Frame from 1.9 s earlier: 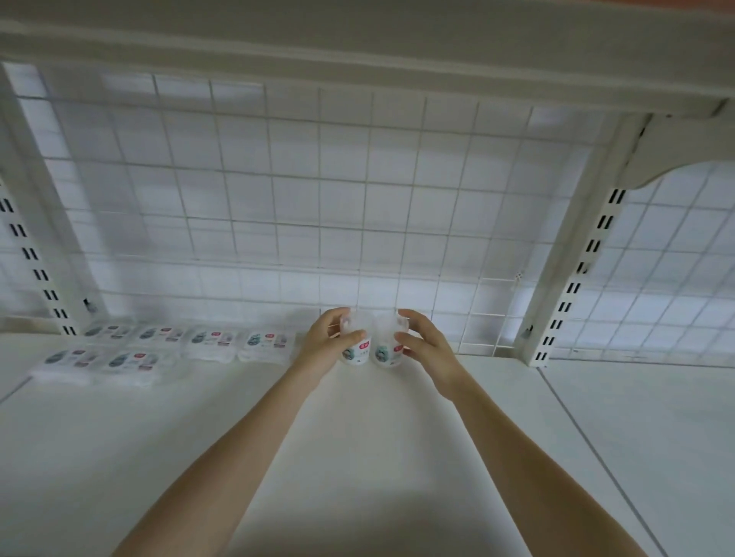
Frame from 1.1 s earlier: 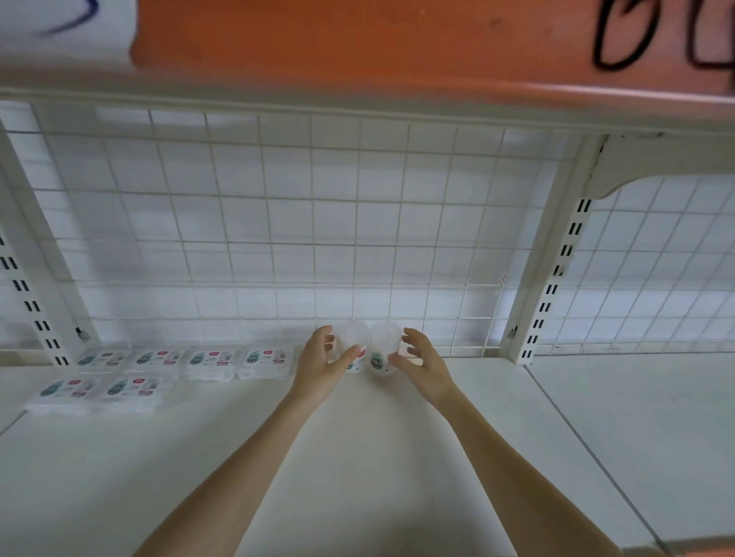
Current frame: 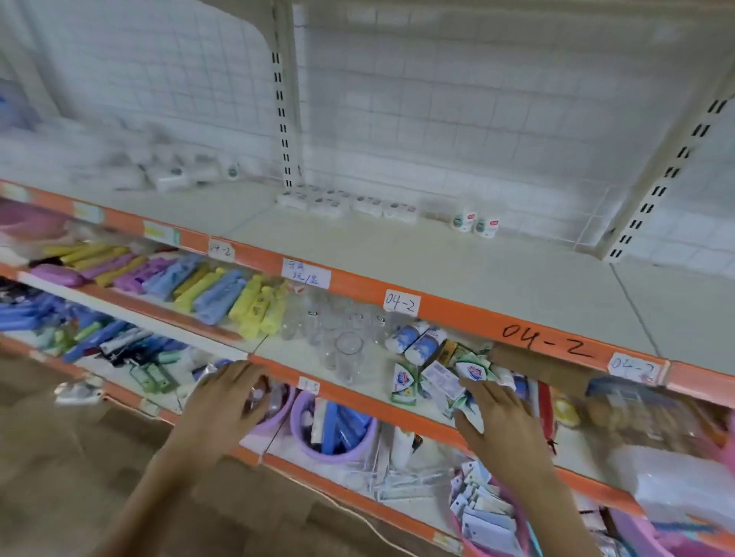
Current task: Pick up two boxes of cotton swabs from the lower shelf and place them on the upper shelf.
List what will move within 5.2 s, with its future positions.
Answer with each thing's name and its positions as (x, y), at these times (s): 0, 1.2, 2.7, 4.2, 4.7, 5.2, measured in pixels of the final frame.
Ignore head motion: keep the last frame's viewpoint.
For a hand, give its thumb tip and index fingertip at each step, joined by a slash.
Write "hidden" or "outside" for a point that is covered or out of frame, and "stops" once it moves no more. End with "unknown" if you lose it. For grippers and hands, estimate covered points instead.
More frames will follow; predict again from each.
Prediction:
flat clear cotton swab box: hidden hidden (64, 111) (31, 121) (69, 205) (152, 237)
flat clear cotton swab box: hidden hidden (76, 120) (70, 152) (33, 267) (32, 347)
left hand: (266, 397)/(264, 387) outside (66, 114)/(88, 110) (32, 137)/(56, 116) (44, 212)/(108, 202) (144, 253)/(175, 222)
right hand: (458, 419)/(466, 401) (28, 237)/(31, 217) (83, 117)/(98, 114) (70, 170)/(85, 142) (30, 286)/(56, 252) (55, 383)/(23, 317)

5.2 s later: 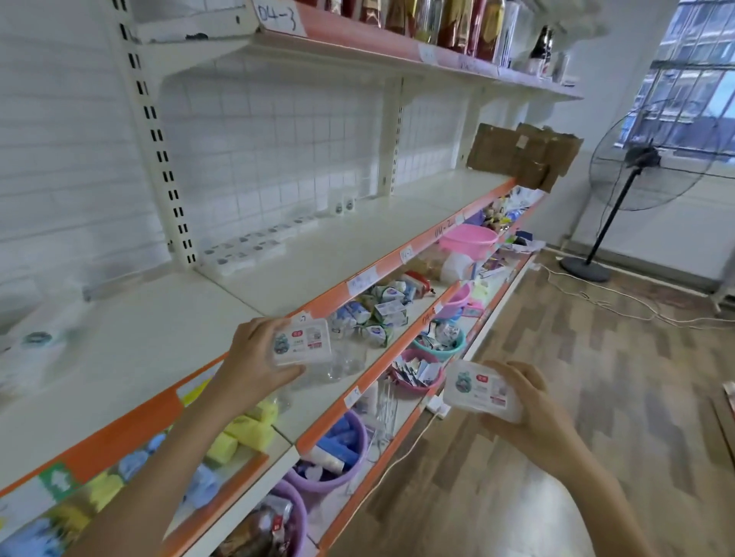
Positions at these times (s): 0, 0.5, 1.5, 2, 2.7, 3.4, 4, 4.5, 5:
flat clear cotton swab box: (301, 343) (310, 243) (307, 231) (302, 231) (300, 231) (315, 230) (315, 230) hidden hidden
flat clear cotton swab box: (482, 389) (420, 249) (339, 223) (320, 225) (321, 223) (336, 222) (336, 222) hidden hidden
left hand: (303, 369)/(288, 319) (315, 257)/(295, 228) (314, 238)/(284, 227) (306, 238)/(280, 240) (301, 240)/(277, 239) (351, 274)/(342, 264) (451, 385)/(423, 401) outside outside
right hand: (475, 424)/(480, 367) (421, 265)/(417, 230) (344, 231)/(329, 214) (326, 235)/(320, 227) (329, 230)/(317, 221) (413, 235)/(405, 235) (438, 296)/(426, 288) (355, 405)/(322, 400) (117, 488)/(68, 477)

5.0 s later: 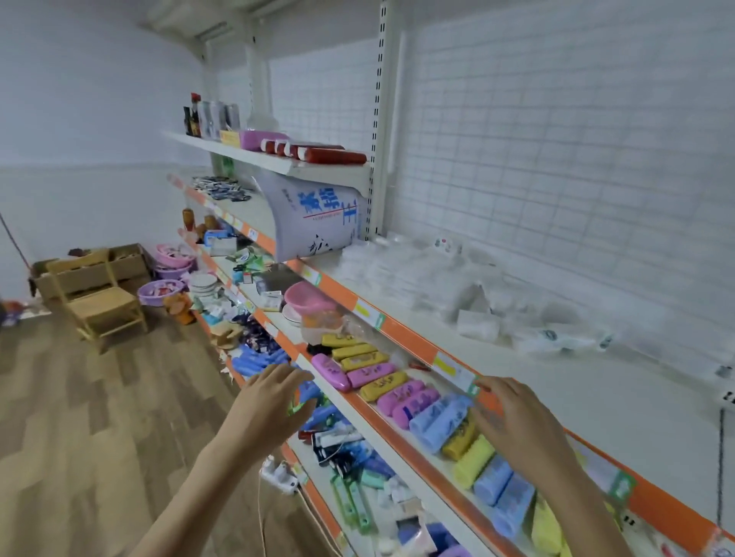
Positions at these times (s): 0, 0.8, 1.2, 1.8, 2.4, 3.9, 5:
flat clear cotton swab box: hidden hidden hidden hidden (425, 264) (400, 233) (535, 330)
flat clear cotton swab box: hidden hidden hidden hidden (444, 258) (429, 247) (691, 482)
left hand: (310, 408)/(306, 388) (412, 255)/(413, 245) (436, 250)/(441, 237) (410, 255)/(427, 254) (412, 272)/(433, 263) (396, 236)/(406, 232) (513, 339)/(543, 316)
right hand: (474, 407)/(474, 381) (479, 261)/(483, 249) (464, 268)/(476, 249) (443, 270)/(443, 256) (444, 260)/(446, 252) (419, 261)/(435, 239) (656, 514)/outside

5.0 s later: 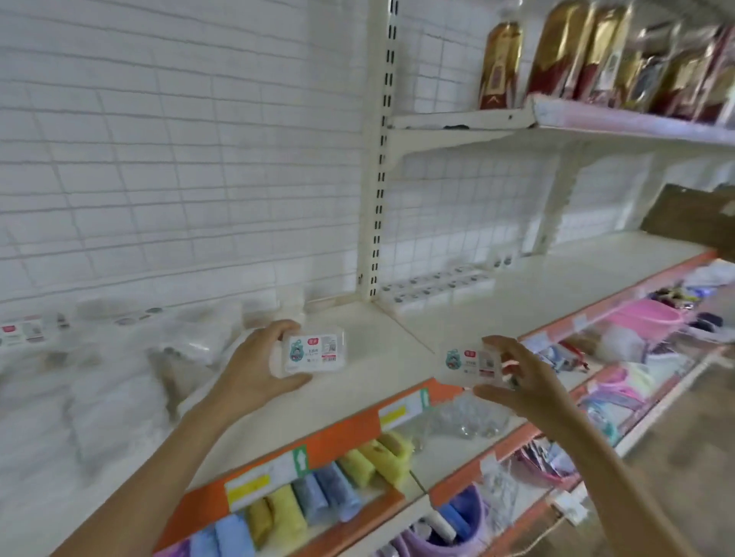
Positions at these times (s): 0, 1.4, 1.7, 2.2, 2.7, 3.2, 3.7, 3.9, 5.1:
flat clear cotton swab box: (314, 351) (476, 291) (484, 293) (477, 294) (478, 293) (476, 297) (476, 297) (476, 297) hidden
flat clear cotton swab box: (470, 363) (514, 284) (499, 291) (494, 289) (494, 289) (499, 290) (499, 290) (499, 290) hidden
left hand: (310, 379)/(303, 332) (493, 294)/(454, 283) (504, 293)/(460, 289) (491, 300)/(459, 290) (490, 297)/(458, 288) (480, 288)/(460, 278) (579, 373)/(553, 374) (609, 435)/(580, 440) outside
right hand: (475, 397)/(482, 346) (524, 294)/(514, 273) (512, 298)/(496, 279) (505, 296)/(490, 279) (504, 296)/(490, 276) (534, 282)/(524, 272) (625, 343)/(621, 333) (632, 372)/(625, 356) (348, 533)/(318, 501)

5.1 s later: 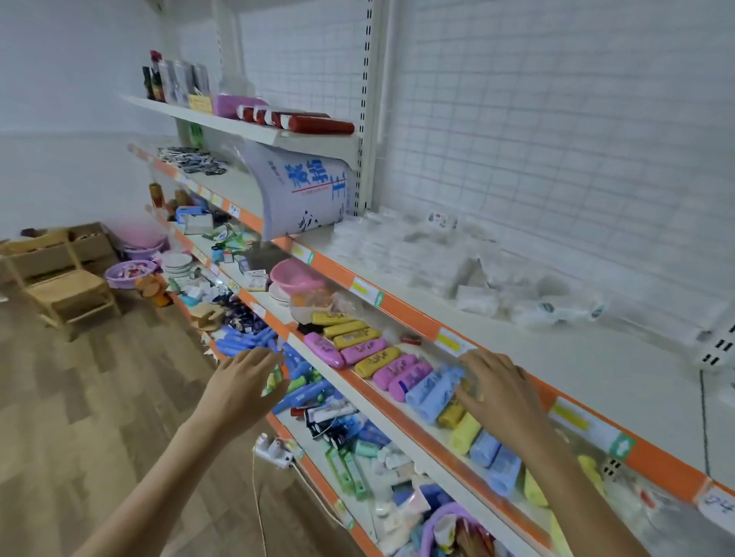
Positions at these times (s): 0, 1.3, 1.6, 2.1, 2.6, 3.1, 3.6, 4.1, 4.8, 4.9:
flat clear cotton swab box: hidden (388, 229) (391, 234) (393, 235) (388, 217) (390, 224) (392, 225) (393, 217) (530, 381) (570, 419)
flat clear cotton swab box: hidden (445, 252) (445, 252) (443, 247) (444, 241) (439, 241) (438, 238) (442, 234) (651, 554) outside
left hand: (284, 388)/(277, 374) (378, 232)/(387, 225) (383, 234)/(394, 230) (384, 238)/(398, 230) (387, 209)/(393, 205) (384, 233)/(393, 211) (384, 233)/(394, 213) (384, 228)/(395, 202) (508, 398)/(536, 356) (540, 432)/(576, 393)
right hand: (459, 392)/(462, 364) (449, 250)/(451, 247) (452, 261)/(450, 250) (441, 244)/(448, 245) (461, 228)/(456, 234) (454, 235)/(454, 231) (428, 250)/(453, 232) (442, 256)/(454, 225) outside outside

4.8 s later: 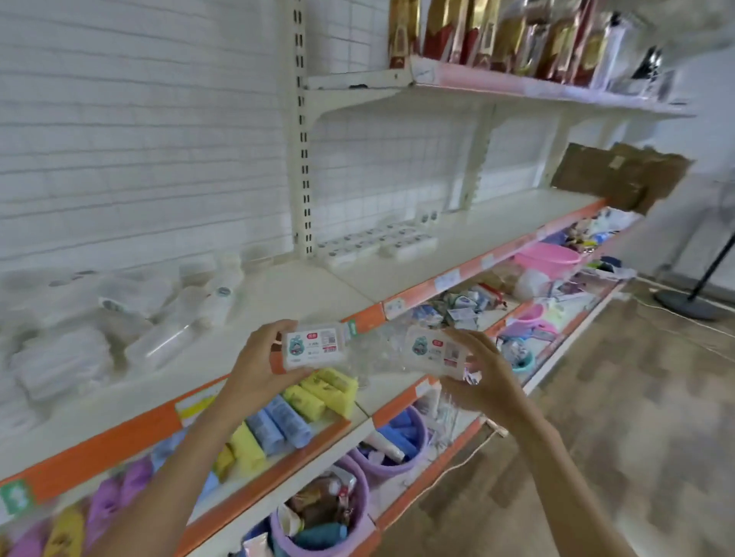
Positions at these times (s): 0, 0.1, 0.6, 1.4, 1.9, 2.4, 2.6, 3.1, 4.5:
flat clear cotton swab box: (312, 347) (353, 340) (409, 273) (353, 260) (353, 262) (354, 260) (352, 262) (366, 254) hidden
flat clear cotton swab box: (438, 350) (475, 352) (507, 285) (406, 236) (384, 248) (382, 249) (382, 249) (391, 245) hidden
left hand: (315, 373)/(299, 327) (354, 365)/(340, 322) (411, 287)/(399, 257) (357, 272)/(338, 253) (359, 271)/(329, 257) (358, 271)/(338, 262) (356, 273)/(337, 263) (366, 274)/(354, 260) outside
right hand: (444, 380)/(444, 330) (481, 383)/(484, 334) (512, 305)/(512, 270) (410, 251)/(397, 231) (388, 255)/(374, 243) (388, 255)/(376, 246) (389, 255)/(377, 247) (427, 248)/(421, 243) (387, 374)/(363, 362)

